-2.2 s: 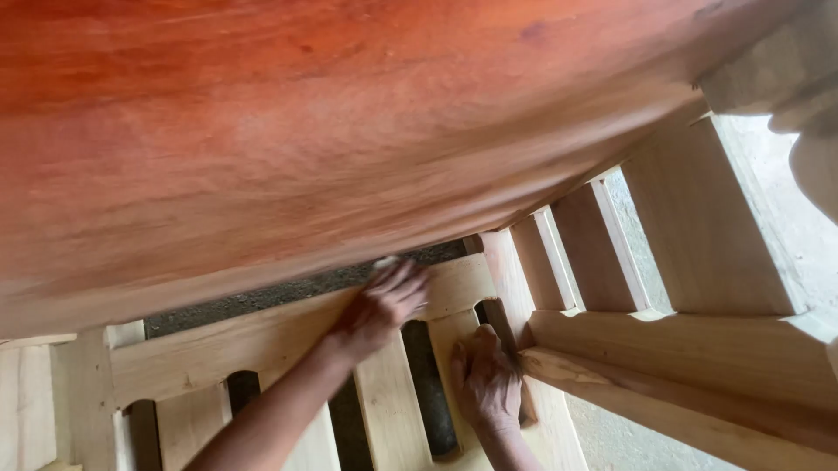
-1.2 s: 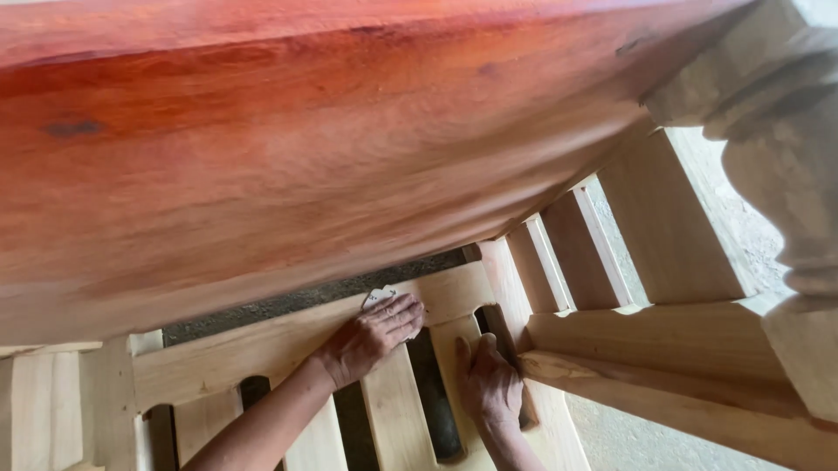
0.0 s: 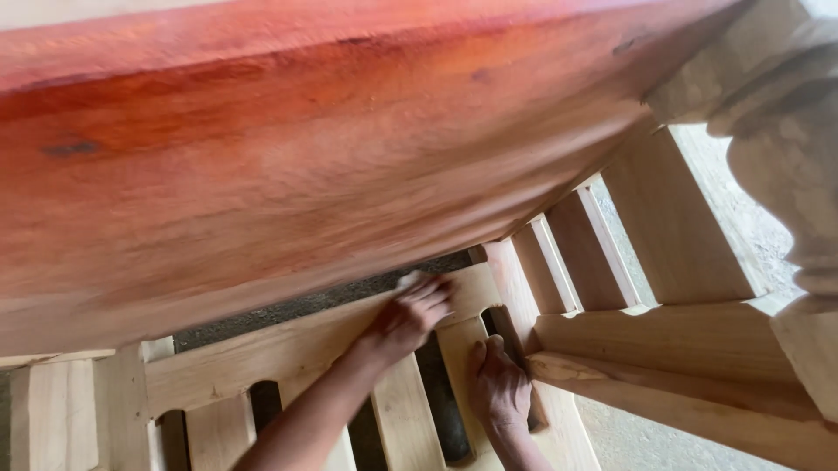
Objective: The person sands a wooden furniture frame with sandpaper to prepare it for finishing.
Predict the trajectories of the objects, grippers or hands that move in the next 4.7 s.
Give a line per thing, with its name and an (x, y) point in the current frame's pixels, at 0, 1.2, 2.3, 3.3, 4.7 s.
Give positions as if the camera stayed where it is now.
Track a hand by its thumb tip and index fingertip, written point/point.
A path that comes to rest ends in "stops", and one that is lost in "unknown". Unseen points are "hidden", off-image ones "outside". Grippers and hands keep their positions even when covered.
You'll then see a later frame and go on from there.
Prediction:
small piece of sandpaper: (414, 283) (467, 271) (358, 319) (383, 414) (270, 351)
left hand: (429, 309)/(448, 299) (456, 314)/(482, 296) (379, 344)/(409, 330) (347, 424)/(334, 409) (338, 425)/(280, 417)
right hand: (481, 342)/(488, 349) (479, 342)/(487, 349) (480, 341)/(488, 346) (416, 417)/(402, 405) (296, 373)/(265, 372)

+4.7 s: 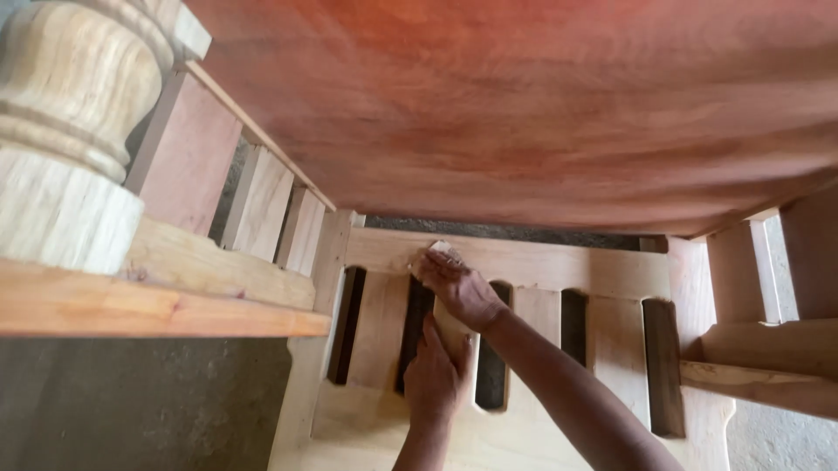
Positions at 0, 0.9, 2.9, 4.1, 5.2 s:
small piece of sandpaper: (433, 258) (464, 279) (371, 257) (372, 256) (350, 220)
left hand: (478, 333)/(430, 309) (482, 343)/(428, 314) (493, 434)/(427, 390) unknown
right hand: (445, 285)/(425, 271) (429, 283)/(418, 268) (383, 283)/(360, 269) (376, 281)/(352, 268) (354, 258)/(343, 239)

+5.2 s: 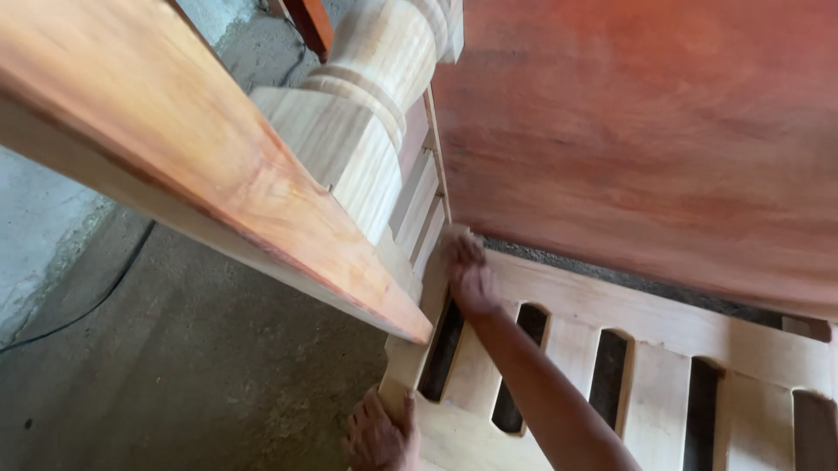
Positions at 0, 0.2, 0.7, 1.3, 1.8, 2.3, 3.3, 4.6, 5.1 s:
small piece of sandpaper: (457, 237) (454, 274) (455, 242) (445, 284) (443, 283) (440, 291) (463, 253) (433, 299) (443, 291)
right hand: (453, 274)/(446, 254) (456, 265)/(445, 251) (458, 266)/(446, 252) (446, 303)/(436, 293) (442, 302)/(442, 289) (443, 303)/(448, 291) (464, 273)/(462, 267) (447, 316)/(440, 299) (442, 307)/(442, 297)

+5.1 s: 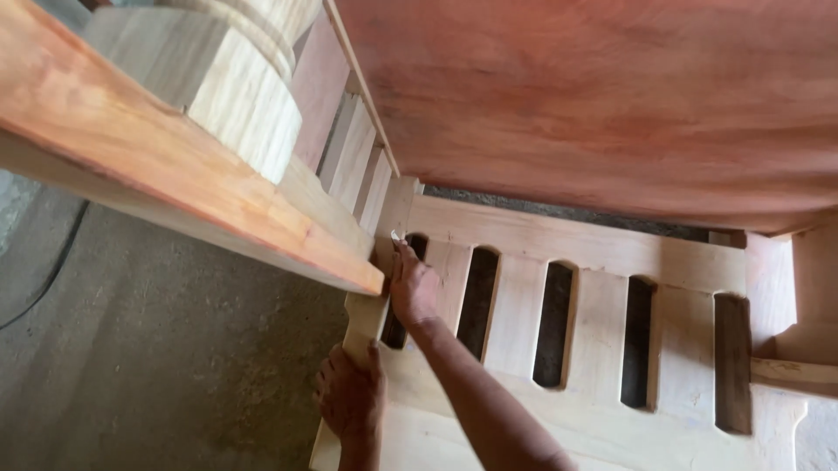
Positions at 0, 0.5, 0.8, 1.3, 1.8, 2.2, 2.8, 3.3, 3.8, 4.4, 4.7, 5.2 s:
small piece of sandpaper: (397, 239) (398, 235) (407, 225) (417, 243) (386, 270) (381, 274) (393, 279) (336, 226) (354, 232) (352, 225) (368, 231) (462, 223)
right hand: (397, 255)/(397, 246) (412, 238)/(401, 235) (410, 241)/(401, 236) (412, 267)/(406, 264) (387, 274)/(380, 257) (384, 277)/(372, 267) (396, 278)/(389, 265) (343, 247)/(329, 223) (362, 251)/(347, 233) (374, 228)/(361, 214) (376, 228)/(364, 220) (443, 230)/(434, 216)

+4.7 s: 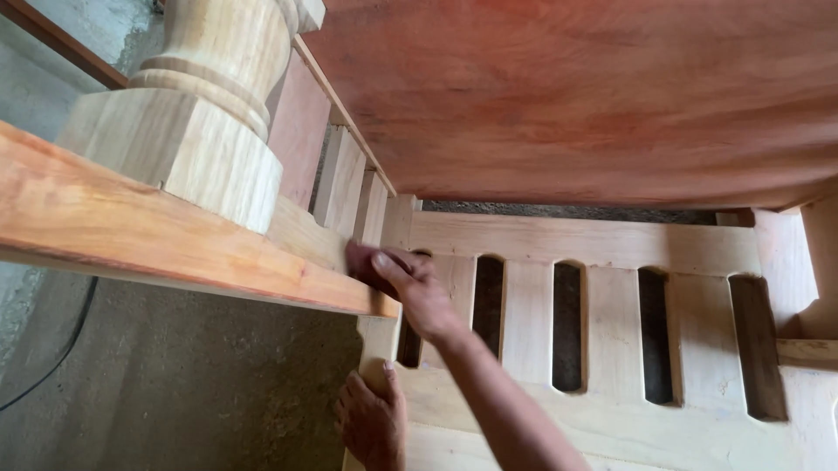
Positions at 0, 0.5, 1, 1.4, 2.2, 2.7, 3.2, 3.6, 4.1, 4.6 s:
small piece of sandpaper: (364, 260) (458, 239) (375, 261) (369, 257) (458, 237) (419, 270) (426, 297) (417, 287) (424, 272) (431, 262)
left hand: (388, 366)/(355, 377) (385, 366)/(355, 378) (388, 372)/(355, 379) (387, 364)/(354, 374) (385, 361)/(352, 372) (377, 368)/(357, 377) (371, 373)/(361, 379) stops
right hand: (371, 256)/(359, 249) (439, 248)/(429, 235) (372, 264)/(364, 253) (368, 259)/(357, 251) (460, 275)/(453, 254) (433, 293)/(417, 276) (448, 307)/(425, 293) (440, 306)/(417, 292) (435, 292)/(420, 281) (438, 276)/(428, 267)

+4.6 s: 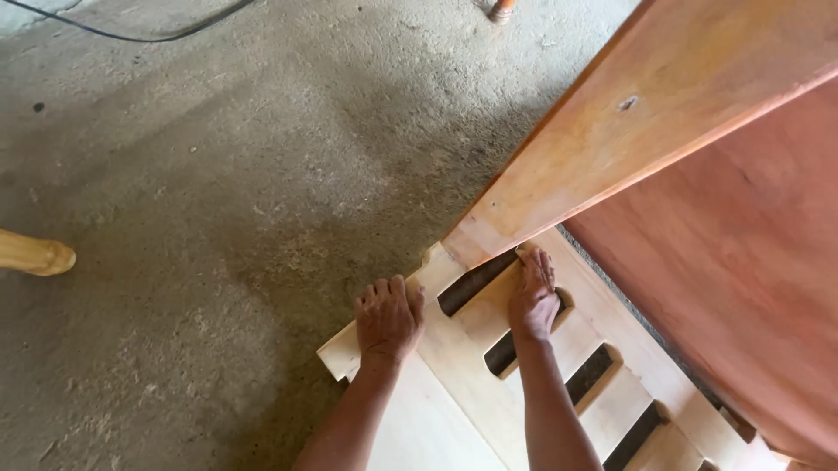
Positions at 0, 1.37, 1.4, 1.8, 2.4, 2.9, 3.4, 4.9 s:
small piece of sandpaper: (526, 254) (464, 334) (462, 342) (506, 286) (453, 341) (480, 314) (497, 294) (532, 266)
left hand: (417, 289)/(396, 285) (426, 285)/(401, 284) (425, 285)/(400, 284) (418, 285)/(395, 287) (434, 289)/(400, 282) (433, 284)/(399, 283) stops
right hand: (523, 268)/(520, 255) (461, 358)/(463, 336) (467, 351)/(471, 328) (497, 309)/(512, 280) (454, 358)/(465, 336) (476, 332)/(491, 312) (488, 310)/(502, 293) (516, 277)/(524, 266)

